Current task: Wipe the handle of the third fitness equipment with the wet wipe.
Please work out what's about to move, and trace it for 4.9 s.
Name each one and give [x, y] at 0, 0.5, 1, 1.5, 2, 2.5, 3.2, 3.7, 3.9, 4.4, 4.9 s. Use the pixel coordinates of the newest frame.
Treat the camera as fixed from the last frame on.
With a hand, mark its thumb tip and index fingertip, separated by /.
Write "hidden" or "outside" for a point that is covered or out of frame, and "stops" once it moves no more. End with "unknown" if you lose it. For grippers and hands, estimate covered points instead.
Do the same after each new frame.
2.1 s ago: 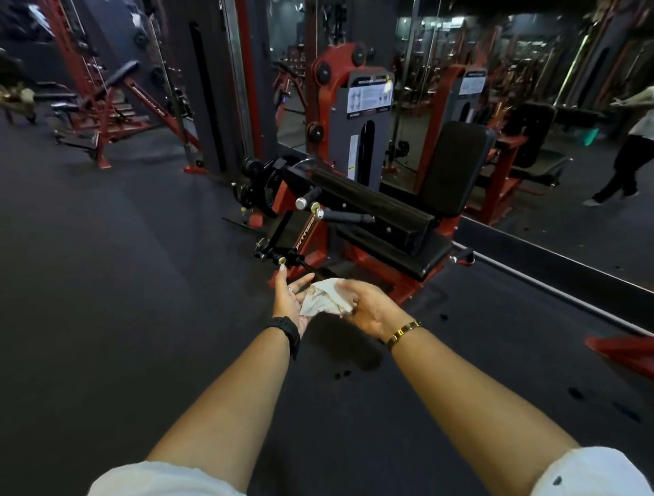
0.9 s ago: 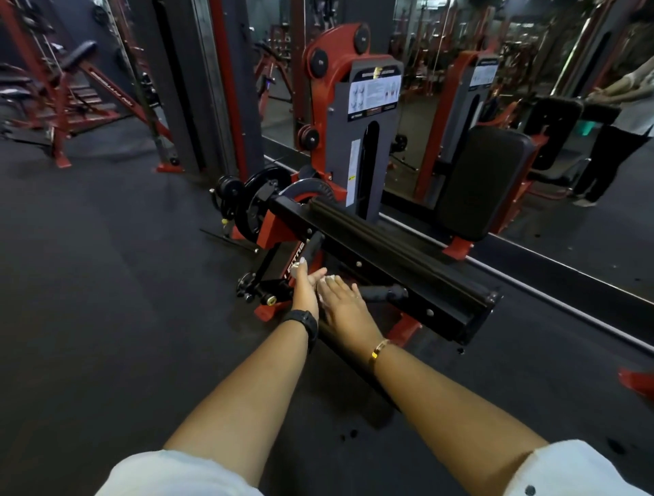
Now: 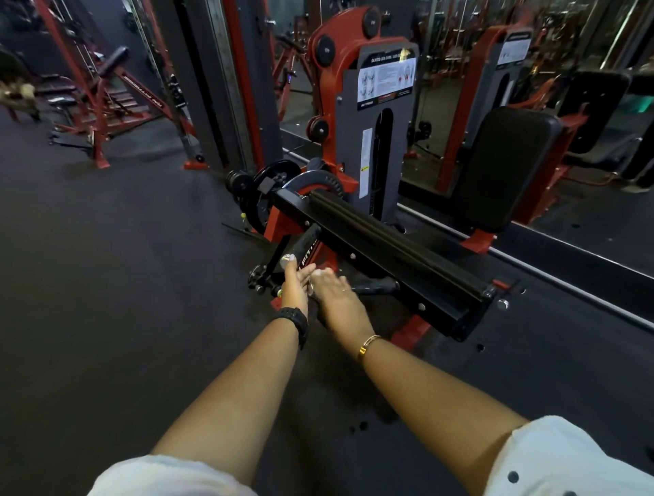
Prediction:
white wet wipe: [320, 272] [342, 267] [346, 267] [349, 267] [365, 267] [361, 276] [328, 276] [304, 277] [307, 271] [358, 276] [385, 268]
left hand: [295, 258]/[320, 266] [298, 260]/[322, 266] [300, 263]/[317, 266] [296, 262]/[317, 268] [296, 263]/[316, 268] [292, 263]/[315, 266] [268, 261]/[298, 265] [275, 256]/[306, 262] [279, 254]/[308, 260] [303, 248]/[325, 256] [315, 253]/[335, 267]
right hand: [328, 298]/[316, 273] [338, 304]/[328, 273] [338, 289]/[328, 269] [341, 293]/[332, 265] [369, 304]/[360, 269] [362, 296]/[358, 268] [308, 301]/[298, 296] [320, 305]/[300, 294] [324, 299]/[307, 277] [364, 277]/[359, 278] [398, 298]/[387, 269]

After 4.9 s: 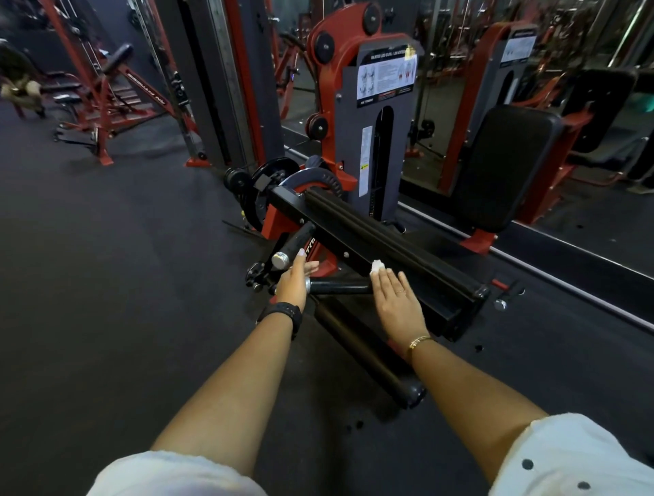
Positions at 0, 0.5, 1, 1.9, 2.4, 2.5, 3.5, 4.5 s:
white wet wipe: [377, 267] [354, 282] [323, 313] [315, 303] [372, 298] [377, 297] [359, 270] hidden
left hand: [305, 251]/[326, 265] [306, 250]/[327, 270] [313, 255]/[328, 273] [310, 258]/[325, 275] [315, 256]/[328, 276] [315, 255]/[328, 276] [307, 256]/[326, 273] [264, 256]/[298, 266]
right hand: [389, 297]/[379, 268] [373, 319]/[358, 287] [325, 309]/[318, 303] [317, 301]/[309, 292] [377, 299]/[380, 289] [384, 297]/[387, 288] [341, 296]/[351, 268] [303, 291]/[288, 274]

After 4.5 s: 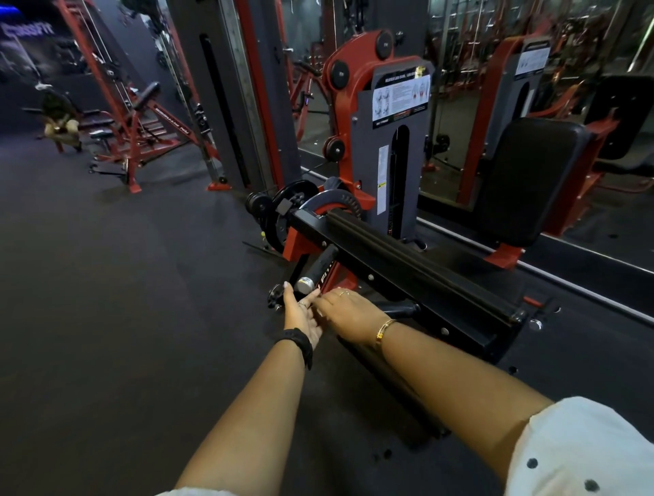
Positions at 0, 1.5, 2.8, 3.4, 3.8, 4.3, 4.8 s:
white wet wipe: hidden [374, 305] [355, 288] [384, 295] [403, 299] [404, 294] [369, 292]
left hand: [290, 282]/[323, 290] [330, 294]/[341, 292] [342, 324]/[337, 284] stops
right hand: [330, 316]/[314, 300] [371, 314]/[371, 290] [346, 321]/[339, 291] [361, 312]/[345, 295] [420, 347]/[405, 305] [418, 337]/[405, 300] [360, 322]/[358, 290]

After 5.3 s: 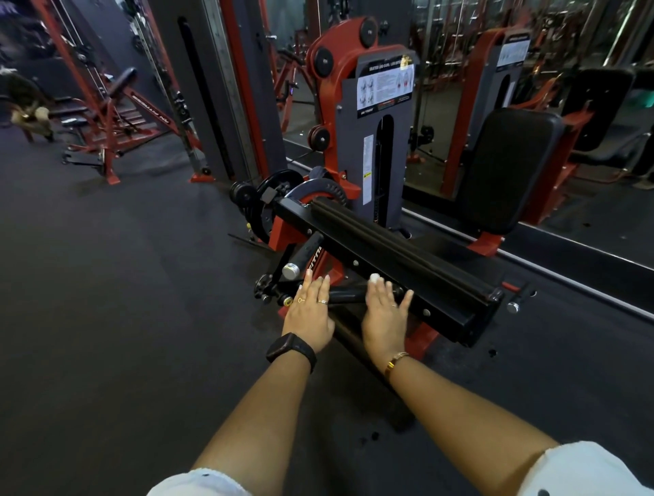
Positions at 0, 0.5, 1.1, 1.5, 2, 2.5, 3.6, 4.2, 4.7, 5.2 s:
white wet wipe: [375, 278] [348, 283] [316, 288] [309, 276] [366, 286] [321, 273] [230, 300] [200, 260] [255, 217] [296, 214]
left hand: [324, 311]/[324, 273] [329, 303]/[325, 272] [282, 276]/[303, 272] [280, 281]/[309, 278] [315, 280]/[323, 277] [311, 282]/[324, 280] [218, 297]/[221, 297] [185, 248]/[198, 250] [244, 204]/[256, 210] [296, 204]/[300, 208]
right hand: [368, 308]/[366, 274] [380, 302]/[375, 274] [322, 288]/[317, 269] [315, 311]/[301, 299] [394, 308]/[376, 286] [324, 294]/[311, 271] [242, 293]/[232, 289] [222, 239]/[212, 248] [278, 204]/[270, 212] [295, 217]/[306, 216]

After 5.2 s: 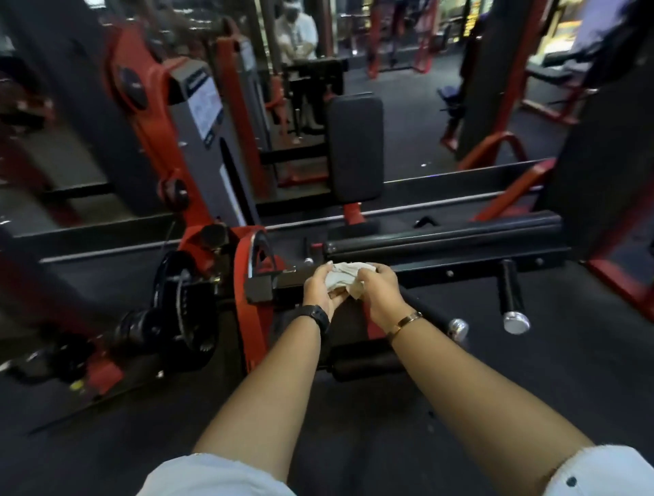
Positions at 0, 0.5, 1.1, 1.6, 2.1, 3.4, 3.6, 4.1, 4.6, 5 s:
white wet wipe: [347, 277] [414, 262] [391, 278] [386, 279] [395, 282] [460, 303] [438, 296] [447, 300] [457, 327] [456, 343]
left hand: [335, 266]/[346, 267] [378, 285]/[396, 258] [373, 287]/[393, 259] [375, 286]/[394, 259] [376, 287]/[395, 259] [385, 296]/[412, 273] [390, 294]/[418, 276] [390, 291]/[417, 274] [394, 294]/[419, 276] [393, 297]/[419, 278]
right hand: [359, 279]/[359, 270] [414, 251]/[431, 259] [396, 312]/[392, 286] [393, 317]/[388, 291] [395, 319]/[392, 294] [430, 329]/[433, 303] [425, 336]/[424, 305] [424, 320]/[428, 298] [443, 331]/[465, 315] [438, 331]/[467, 327]

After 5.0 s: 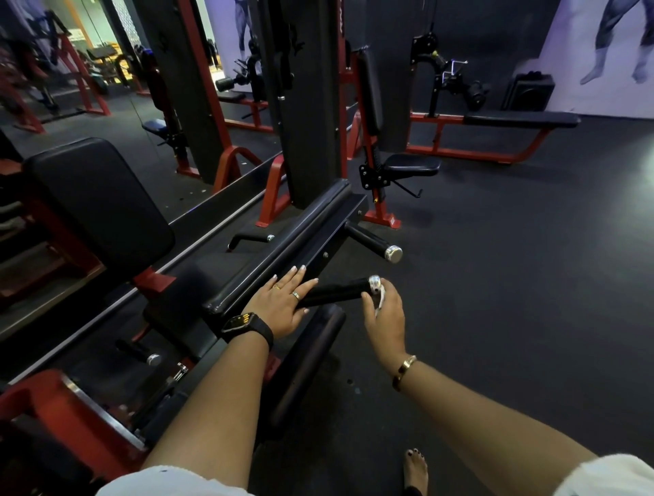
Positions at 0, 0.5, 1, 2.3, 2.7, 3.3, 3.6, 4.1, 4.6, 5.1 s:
white wet wipe: [380, 295] [350, 290] [321, 286] [331, 273] [372, 276] [370, 275] [379, 282] [325, 294] [348, 287] [358, 268]
left hand: [307, 303]/[314, 272] [298, 308]/[312, 271] [293, 307]/[300, 266] [297, 305]/[299, 264] stops
right hand: [364, 297]/[376, 279] [345, 286]/[342, 271] [348, 303]/[330, 285] [334, 295]/[324, 276] [373, 295]/[369, 274] [378, 277]/[367, 271] [391, 286]/[381, 277] [325, 314]/[320, 302] [350, 305]/[350, 283] [378, 279]/[368, 267]

